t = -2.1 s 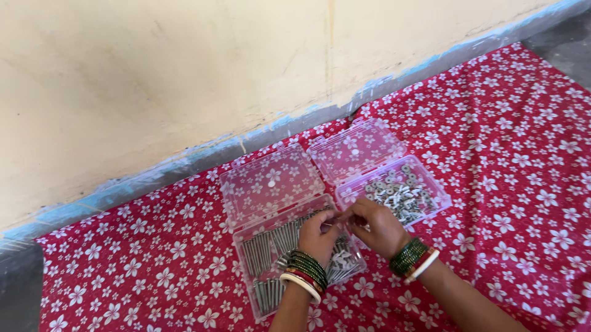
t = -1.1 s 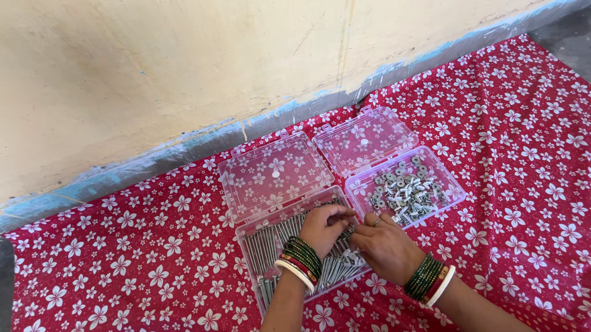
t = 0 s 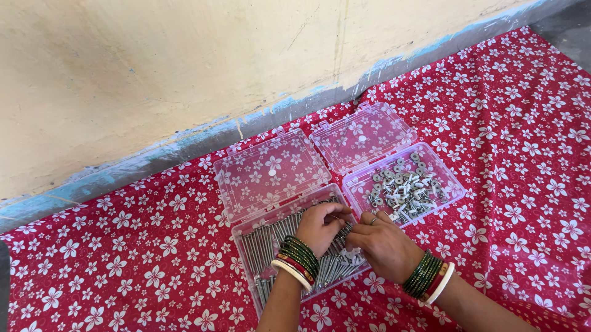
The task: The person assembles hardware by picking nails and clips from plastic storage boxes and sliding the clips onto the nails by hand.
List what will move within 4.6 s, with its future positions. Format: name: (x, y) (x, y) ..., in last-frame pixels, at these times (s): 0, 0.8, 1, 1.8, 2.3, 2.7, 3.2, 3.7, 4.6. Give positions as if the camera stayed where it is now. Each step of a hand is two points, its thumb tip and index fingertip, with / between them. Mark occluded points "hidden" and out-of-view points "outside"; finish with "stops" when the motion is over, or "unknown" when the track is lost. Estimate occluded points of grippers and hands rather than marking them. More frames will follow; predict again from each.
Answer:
small metal nail: hidden hidden hidden hidden hidden hidden hidden (372, 191) (349, 239)
left hand: (342, 220)/(348, 211) (381, 205)/(387, 191) (384, 187)/(390, 162) (381, 195)/(382, 167) (381, 194)/(384, 167) (382, 193)/(384, 166) (382, 194)/(384, 167) (371, 192)/(369, 183) (345, 239)/(348, 231)
right hand: (364, 249)/(354, 251) (406, 186)/(398, 182) (397, 185)/(392, 178) (397, 190)/(391, 182) (397, 183)/(392, 175) (397, 193)/(389, 185) (396, 190)/(393, 187) (380, 195)/(378, 186) (359, 246)/(358, 243)

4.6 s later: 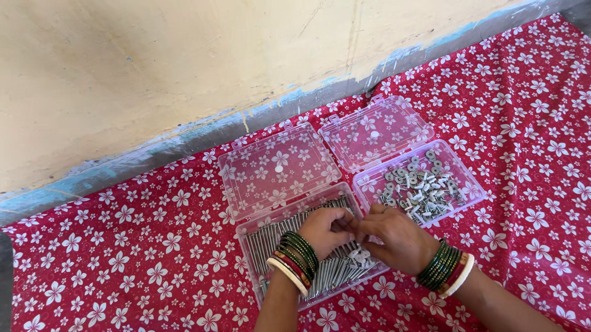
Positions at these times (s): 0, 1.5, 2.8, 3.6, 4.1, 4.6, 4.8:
small metal nail: hidden hidden hidden hidden (398, 175) (362, 207) (359, 223)
left hand: (351, 237)/(355, 229) (350, 238)/(355, 226) (395, 191)/(395, 181) (384, 189)/(386, 180) (398, 180)/(399, 164) (359, 208)/(358, 203) (357, 227)/(352, 223)
right hand: (366, 245)/(365, 243) (360, 249)/(362, 246) (418, 183)/(413, 171) (404, 182)/(401, 178) (402, 175)/(402, 170) (368, 210)/(367, 205) (366, 224)/(360, 219)

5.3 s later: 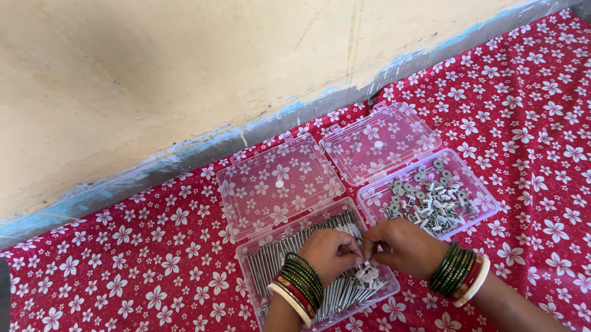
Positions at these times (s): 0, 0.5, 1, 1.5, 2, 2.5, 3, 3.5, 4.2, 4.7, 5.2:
small metal nail: hidden hidden hidden hidden hidden hidden hidden hidden (394, 212) (360, 249) (362, 267)
left hand: (358, 261)/(356, 257) (356, 260)/(354, 255) (352, 258)/(352, 254) (350, 256)/(353, 255) (372, 227)/(374, 223) (403, 218)/(408, 210) (380, 224)/(379, 223) (379, 221)/(381, 223) (390, 214)/(386, 216) (357, 255)/(354, 256) (356, 265)/(354, 263)
right hand: (373, 261)/(366, 254) (371, 263)/(368, 260) (368, 264)/(369, 263) (369, 263)/(368, 262) (396, 223)/(394, 220) (419, 202)/(417, 197) (405, 220)/(399, 214) (402, 217)/(399, 213) (399, 216)/(398, 210) (366, 251)/(361, 247) (371, 273)/(370, 274)

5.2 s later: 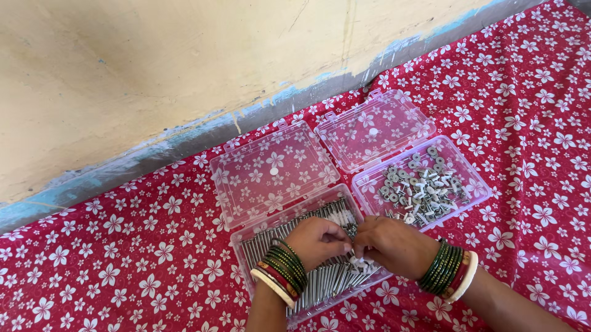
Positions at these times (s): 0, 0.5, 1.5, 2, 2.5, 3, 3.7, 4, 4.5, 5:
small metal nail: hidden hidden hidden hidden hidden hidden (375, 204) (369, 216) (371, 220) (367, 231)
left hand: (348, 249)/(346, 248) (346, 246)/(346, 241) (346, 242)/(348, 235) (377, 206)/(378, 202) (383, 208)/(388, 183) (385, 215)/(387, 184) (372, 204)/(371, 182) (370, 218)/(372, 195) (367, 216)/(373, 196) (362, 232)/(365, 212)
right hand: (363, 257)/(362, 257) (359, 256)/(363, 257) (364, 253)/(362, 250) (405, 200)/(400, 198) (397, 209)/(395, 203) (389, 211)/(385, 200) (378, 208)/(376, 203) (377, 221)/(373, 215) (376, 224)/(375, 214) (369, 236)/(369, 228)

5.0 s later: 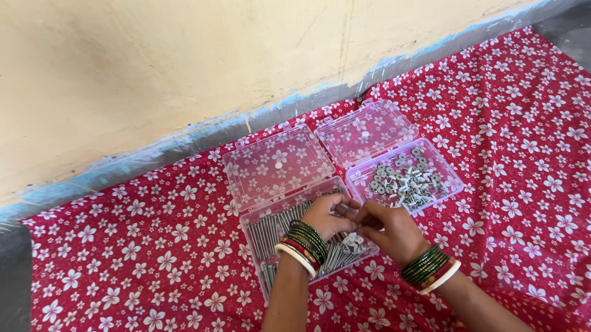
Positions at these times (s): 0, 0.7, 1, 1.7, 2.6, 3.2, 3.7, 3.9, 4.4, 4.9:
left hand: (354, 226)/(357, 209) (347, 232)/(358, 215) (346, 225)/(354, 214) (345, 223)/(351, 210) (350, 196)/(353, 191) (374, 187)/(375, 186) (369, 186)/(372, 183) (369, 191)/(374, 182) (375, 197)/(373, 180) (369, 193)/(371, 188)
right hand: (360, 230)/(361, 223) (358, 241)/(357, 236) (357, 247)/(359, 244) (354, 249)/(356, 245) (395, 196)/(391, 189) (396, 217)/(386, 221) (410, 190)/(398, 185) (396, 196)/(389, 192) (391, 191)/(385, 190) (391, 193)/(382, 189)

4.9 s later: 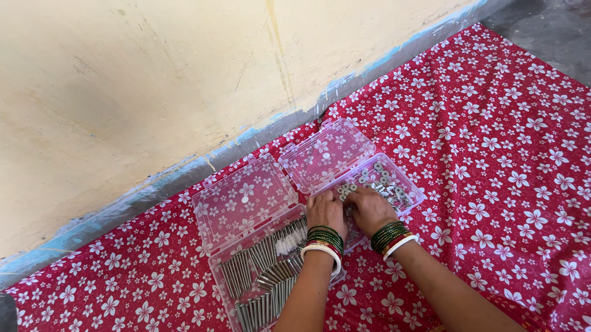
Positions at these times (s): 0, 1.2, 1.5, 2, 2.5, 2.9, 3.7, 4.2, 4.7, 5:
left hand: (337, 210)/(339, 205) (311, 264)/(304, 261) (314, 270)/(308, 264) (310, 263)/(311, 256) (310, 260)/(311, 250) (310, 261)/(312, 250) (303, 262)/(313, 254) (306, 252)/(314, 249) (326, 223)/(329, 217) (332, 222)/(338, 211)
right hand: (357, 208)/(348, 204) (316, 261)/(310, 254) (318, 267)/(311, 259) (323, 275)/(315, 269) (326, 279)/(318, 273) (323, 279)/(315, 271) (325, 276)/(318, 270) (325, 252)/(321, 248) (359, 215)/(353, 211) (355, 223)/(350, 218)

